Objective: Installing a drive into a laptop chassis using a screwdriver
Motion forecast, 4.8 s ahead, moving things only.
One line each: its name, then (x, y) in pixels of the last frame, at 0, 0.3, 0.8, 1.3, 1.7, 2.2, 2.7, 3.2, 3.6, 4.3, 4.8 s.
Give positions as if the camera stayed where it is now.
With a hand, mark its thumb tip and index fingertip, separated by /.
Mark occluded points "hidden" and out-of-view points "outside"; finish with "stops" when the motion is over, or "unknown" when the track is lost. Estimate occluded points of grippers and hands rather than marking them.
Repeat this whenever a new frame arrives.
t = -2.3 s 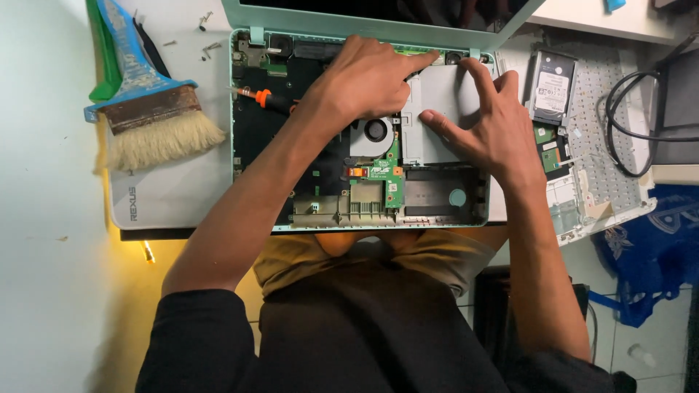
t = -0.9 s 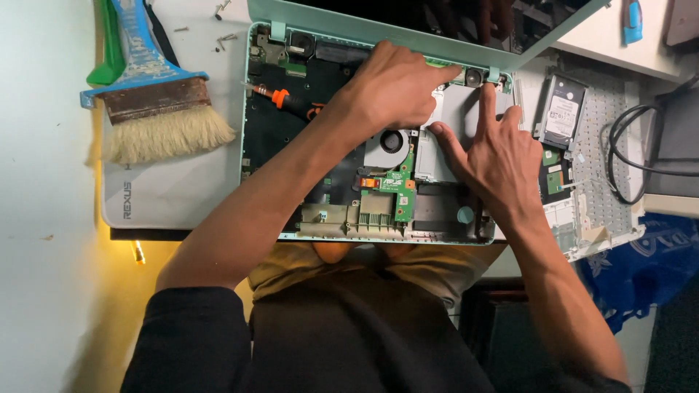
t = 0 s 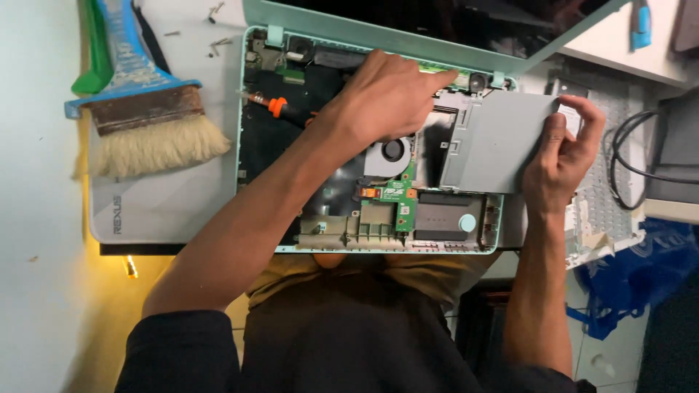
silver optical drive: (500, 143) (576, 198) (505, 162) (473, 142) (466, 143) (464, 144) (462, 143) (458, 144) (464, 140) stops
left hand: (414, 100)/(439, 72) (422, 101)/(452, 70) (411, 94)/(443, 69) (412, 99)/(444, 69) (416, 97)/(445, 70) (414, 99)/(444, 72) (412, 101)/(445, 74) (423, 116)/(443, 68) (426, 119)/(449, 66) (406, 106)/(438, 70) (404, 107)/(442, 72)
right hand: (552, 112)/(561, 99) (608, 175)/(590, 139) (557, 128)/(561, 111) (532, 116)/(534, 97) (473, 117)/(510, 94) (464, 123)/(505, 96) (453, 133)/(507, 98) (442, 148)/(499, 99) (439, 151)/(496, 78) (409, 159)/(485, 87) (408, 155)/(491, 89)

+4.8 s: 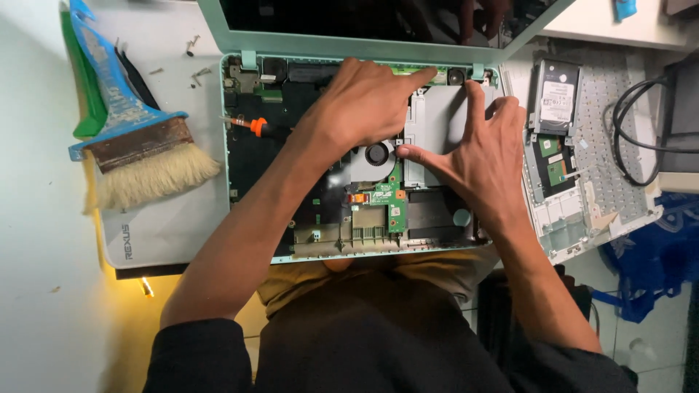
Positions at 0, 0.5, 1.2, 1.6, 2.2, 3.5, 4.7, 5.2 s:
orange and black screwdriver: (271, 131) (271, 131) (271, 131) (271, 131) (271, 131) (271, 131) (271, 131) (261, 120)
left hand: (388, 108)/(422, 70) (400, 104)/(423, 71) (406, 105)/(424, 66) (417, 108)/(426, 59) (441, 92)/(444, 74) (433, 89)/(442, 77) (393, 167)/(406, 146) (297, 166)/(276, 123)
right hand: (396, 153)/(469, 80) (425, 136)/(466, 83) (409, 136)/(468, 81) (467, 119)/(508, 88) (464, 106)/(502, 97) (434, 115)/(498, 101) (441, 115)/(502, 116) (454, 119)/(519, 98)

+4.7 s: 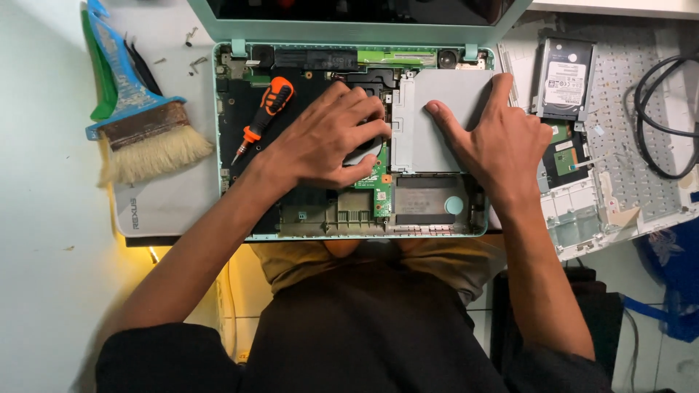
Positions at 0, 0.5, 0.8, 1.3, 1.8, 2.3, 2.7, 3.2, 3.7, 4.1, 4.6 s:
silver optical drive: (442, 121) (454, 119) (453, 121) (458, 117) stops
orange and black screwdriver: (261, 118) (252, 113) (256, 116) (423, 125) (418, 141) hidden hidden hidden (388, 151) (412, 132) (404, 135)
left hand: (373, 153)/(384, 132) (279, 152)/(253, 111) (254, 140)/(252, 111) (360, 156)/(360, 124) (345, 169)/(346, 159) (331, 173)/(343, 161) (328, 172)/(341, 161) (355, 164)/(379, 140) (365, 162)/(368, 158) (353, 153)/(376, 152) (370, 158)/(379, 151)
right hand: (428, 103)/(496, 102) (443, 107)/(516, 83) (460, 94)/(524, 76) (422, 120)/(436, 121) (409, 144)/(425, 134) (362, 143)/(406, 152) (357, 143)/(407, 149) (385, 154)/(412, 155) (356, 144)/(391, 141) (411, 113)/(427, 134) (396, 121)/(421, 140)

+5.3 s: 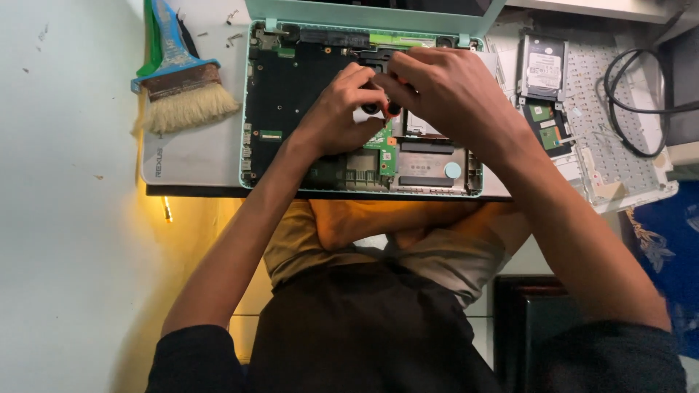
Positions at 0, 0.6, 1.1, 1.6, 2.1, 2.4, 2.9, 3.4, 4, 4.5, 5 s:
orange and black screwdriver: (395, 105) (396, 101) (397, 97) (392, 94) (390, 98) (391, 99) (398, 96) (403, 93) (401, 93) (396, 92) (400, 86)
left hand: (379, 118)/(384, 114) (378, 118)/(383, 117) (376, 122)/(384, 118) (370, 124)/(379, 114) (372, 124)/(381, 123) (371, 120)/(381, 122) (371, 121)/(382, 120) (370, 121)/(377, 116) (373, 120)/(378, 120) (369, 118)/(384, 97) (375, 126)/(380, 115)
right hand: (378, 80)/(401, 86) (391, 104)/(394, 87) (379, 84)/(400, 76) (377, 119)/(399, 75) (390, 111)/(388, 78) (379, 106)/(379, 84) (372, 94)/(408, 78) (371, 101)/(419, 77) (393, 74)/(416, 67) (374, 100)/(402, 71) (388, 85)/(403, 63)

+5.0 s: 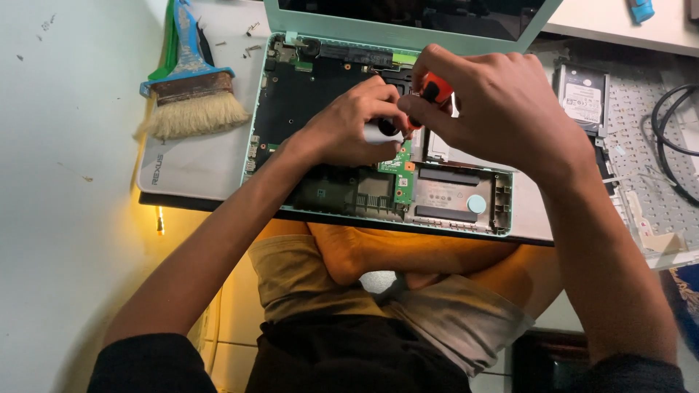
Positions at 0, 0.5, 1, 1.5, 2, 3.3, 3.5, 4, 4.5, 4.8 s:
orange and black screwdriver: (424, 105) (441, 114) (426, 155) (426, 158) (425, 159) (401, 166) (411, 173) (407, 159) (406, 162) (408, 165)
left hand: (393, 147)/(400, 136) (333, 100)/(333, 97) (316, 102)/(322, 86) (391, 186)/(385, 180) (389, 191)/(384, 183) (377, 194)/(382, 181) (378, 189)/(385, 181) (398, 202)/(394, 181) (399, 199)/(390, 179) (403, 193)/(388, 180)
right hand: (411, 103)/(428, 81) (430, 105)/(448, 93) (413, 155)/(424, 142) (415, 157)/(425, 139) (418, 157)/(422, 140) (392, 179)/(388, 160) (393, 150)/(438, 158) (389, 171)/(395, 150) (399, 165)/(407, 154) (395, 173)/(401, 155)

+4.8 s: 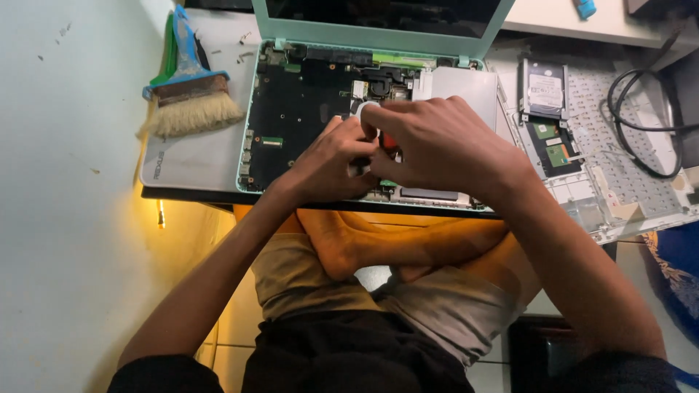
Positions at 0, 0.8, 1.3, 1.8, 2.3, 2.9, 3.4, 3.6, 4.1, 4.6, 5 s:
orange and black screwdriver: (387, 145) (394, 142) (395, 138) (402, 137) (442, 135) (463, 126) (459, 120) (470, 114) (425, 106) (507, 133) (500, 132)
left hand: (386, 177)/(373, 167) (376, 174)/(379, 166) (379, 174)/(382, 166) (380, 171)/(377, 166) (385, 175)/(380, 165) (392, 176)/(388, 161) (388, 174)/(380, 176) (377, 137)/(360, 137) (297, 84)/(296, 85) (372, 121)/(373, 113) (378, 138)/(387, 133)
right hand: (376, 151)/(381, 138) (378, 142)/(395, 133) (384, 136)/(405, 133) (406, 138)/(407, 125) (452, 126)/(453, 122) (474, 117)/(474, 110) (470, 110)/(466, 105) (483, 101)/(482, 97) (424, 114)/(423, 101) (500, 140)/(509, 123) (481, 124)/(506, 145)

